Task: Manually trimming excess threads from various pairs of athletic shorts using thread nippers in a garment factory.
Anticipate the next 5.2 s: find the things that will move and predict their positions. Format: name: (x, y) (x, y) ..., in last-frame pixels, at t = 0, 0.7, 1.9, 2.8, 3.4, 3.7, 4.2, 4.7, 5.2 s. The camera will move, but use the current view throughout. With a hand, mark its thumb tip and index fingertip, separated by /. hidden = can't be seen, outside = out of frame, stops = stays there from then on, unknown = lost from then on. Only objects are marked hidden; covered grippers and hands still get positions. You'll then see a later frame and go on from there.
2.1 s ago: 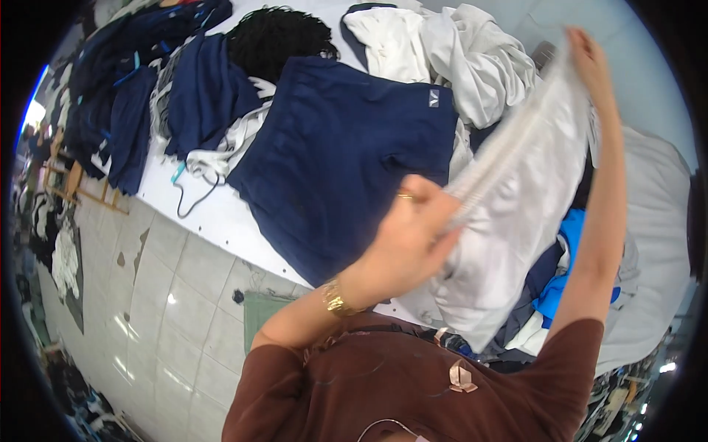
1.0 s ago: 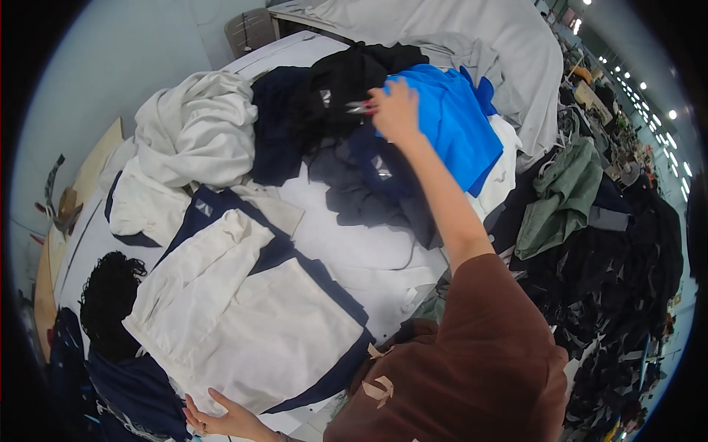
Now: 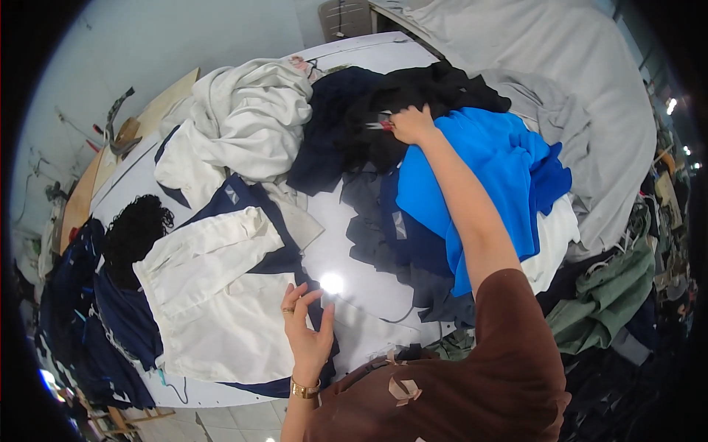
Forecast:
black shorts: (409, 110) (411, 212) (319, 302) (328, 214) (235, 177) (160, 141) (185, 172) stops
red thread nippers: (382, 125) (547, 123) (291, 256) (512, 252) (491, 226) (452, 218) (400, 224) (381, 264) (368, 183)
left hand: (329, 309)/(321, 295) (379, 275)/(343, 228) (315, 376)/(295, 370) (316, 209)/(260, 161) (176, 170)/(119, 151) (103, 78)/(57, 96) (307, 282)/(301, 255) (386, 357)/(380, 330) (376, 371)/(372, 341)
right hand: (395, 128)/(394, 123) (493, 110)/(460, 111) (290, 264)/(297, 257) (477, 244)/(463, 233) (457, 223)/(451, 210) (421, 212)/(416, 207) (406, 210)/(398, 216) (369, 270)/(374, 268) (360, 191)/(376, 201)

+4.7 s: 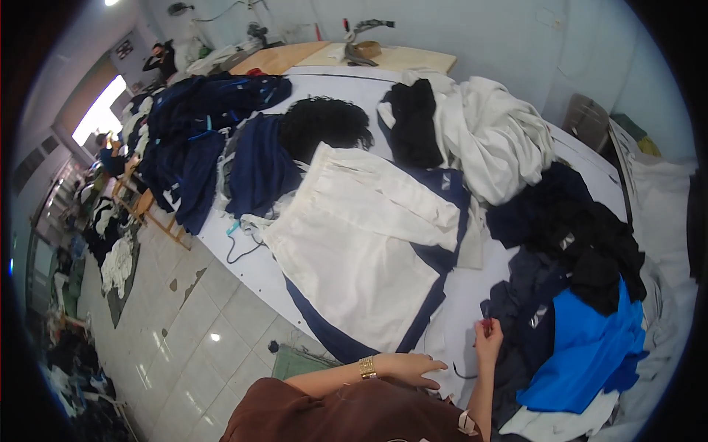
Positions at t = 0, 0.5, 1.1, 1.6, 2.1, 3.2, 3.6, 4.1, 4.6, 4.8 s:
black shorts: (603, 265) (603, 265) (572, 288) (474, 321) (452, 336) (418, 307) (419, 306) (423, 307) (422, 308) (421, 318)
red thread nippers: (487, 324) (549, 264) (550, 300) hidden hidden (454, 340) (410, 338) (439, 348) (470, 316) (415, 278)
left hand: (436, 389)/(446, 367) (421, 392)/(438, 369) (433, 354)/(441, 351) (455, 308)/(461, 299) (425, 373)/(429, 357) (372, 322)/(370, 315) (374, 307)/(380, 299) (369, 266)/(376, 263) (400, 257)/(398, 253) (403, 251)/(399, 248)
right hand: (476, 321)/(479, 322) (541, 265)/(541, 280) (540, 292)/(529, 303) (419, 373)/(407, 372) (472, 310)/(478, 299) (451, 333)/(453, 330) (390, 342)/(410, 343) (427, 361)/(426, 352) (455, 324)/(450, 326) (405, 286)/(400, 284)

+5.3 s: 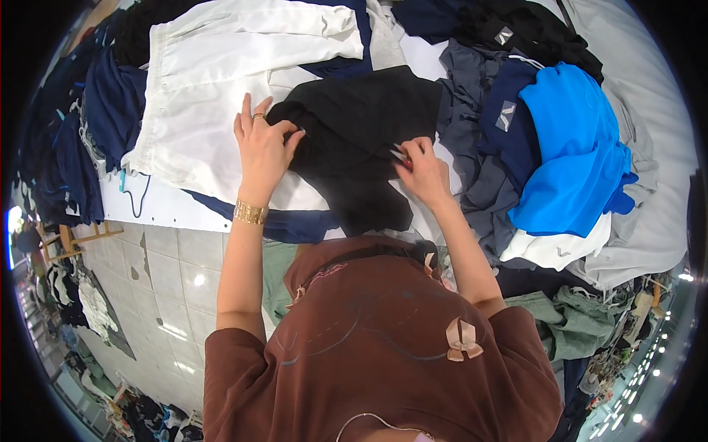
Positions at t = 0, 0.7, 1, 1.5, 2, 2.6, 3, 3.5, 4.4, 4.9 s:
black shorts: (354, 144) (347, 143) (340, 142) (338, 143) (343, 140) (359, 95) (370, 65) (358, 23) (332, 1) (343, 90)
red thread nippers: (403, 157) (372, 108) (387, 113) (353, 116) (395, 131) (537, 4) outside (586, 12) hidden (537, 41)
left hand: (296, 131)/(291, 128) (287, 103)/(299, 62) (276, 106)/(290, 65) (271, 109)/(287, 72) (289, 120)/(292, 99) (252, 56)/(222, 5) (238, 35)/(209, 15) (179, 24)/(141, 21) unknown
right hand: (393, 166)/(405, 153) (363, 121)/(376, 112) (377, 120)/(384, 109) (352, 125)/(349, 119) (381, 147)/(394, 130) (515, 1)/(520, 17) outside (576, 0)/(577, 13) unknown

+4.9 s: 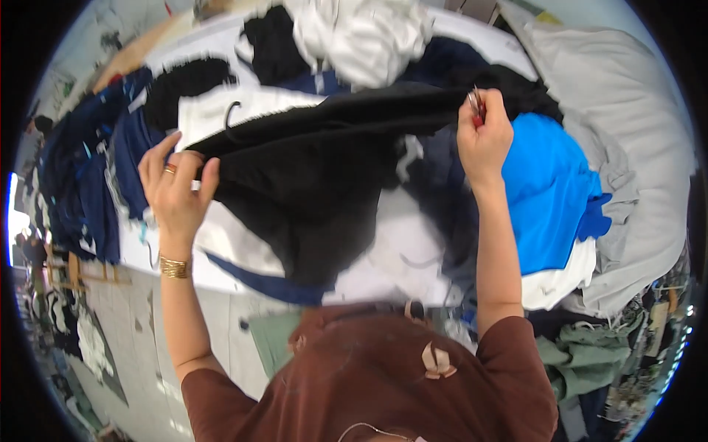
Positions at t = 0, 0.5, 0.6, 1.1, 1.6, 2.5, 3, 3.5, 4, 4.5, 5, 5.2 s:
black shorts: (326, 177) (339, 222) (341, 223) (334, 217) (334, 208) (333, 209) (333, 208) (334, 213) (338, 218) (339, 226) (348, 232) (353, 225)
red thread nippers: (477, 107) (342, 140) (311, 143) (350, 159) (352, 206) (355, 206) (356, 212) (370, 194) (407, 206) (412, 195) (410, 206) (414, 207)
left hand: (211, 157)/(199, 165) (297, 205)/(273, 201) (341, 205)/(312, 185) (298, 202)/(312, 195) (311, 205)/(312, 193) (322, 210)/(316, 197) (318, 208)/(313, 194) (310, 221)/(305, 207) (301, 249)/(292, 241) (346, 257)/(331, 240) (357, 191)/(340, 181) (363, 184)/(354, 191)
right hand: (464, 101)/(473, 105) (342, 151)/(358, 148) (312, 160)/(328, 152) (343, 165)/(342, 165) (343, 215)/(356, 210) (347, 214)/(360, 211) (346, 220)/(361, 211) (362, 204)/(376, 204) (394, 205)/(402, 208) (397, 197)/(400, 197) (397, 206)/(399, 205) (402, 210)/(405, 210)

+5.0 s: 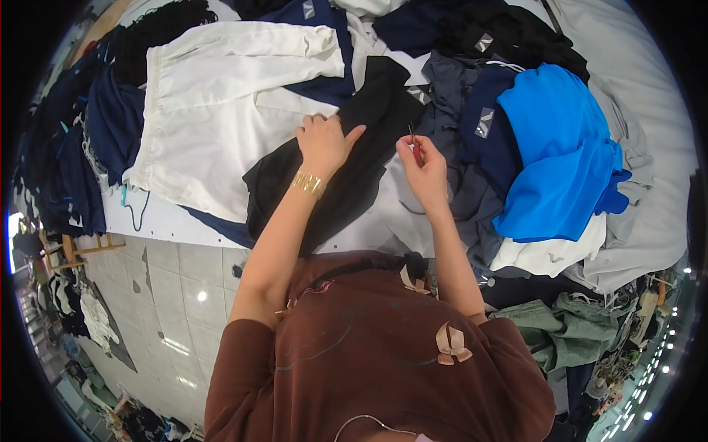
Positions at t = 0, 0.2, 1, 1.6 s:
black shorts: (343, 171) (349, 163) (347, 173) (313, 178)
red thread nippers: (415, 146) (420, 147) (382, 146) (410, 145)
left hand: (354, 125)/(334, 115) (361, 118)/(351, 125) (356, 118)/(354, 128) (219, 178)/(218, 173)
right hand: (400, 144)/(403, 144) (407, 149)/(409, 149) (373, 155)/(389, 148) (382, 147)/(398, 147)

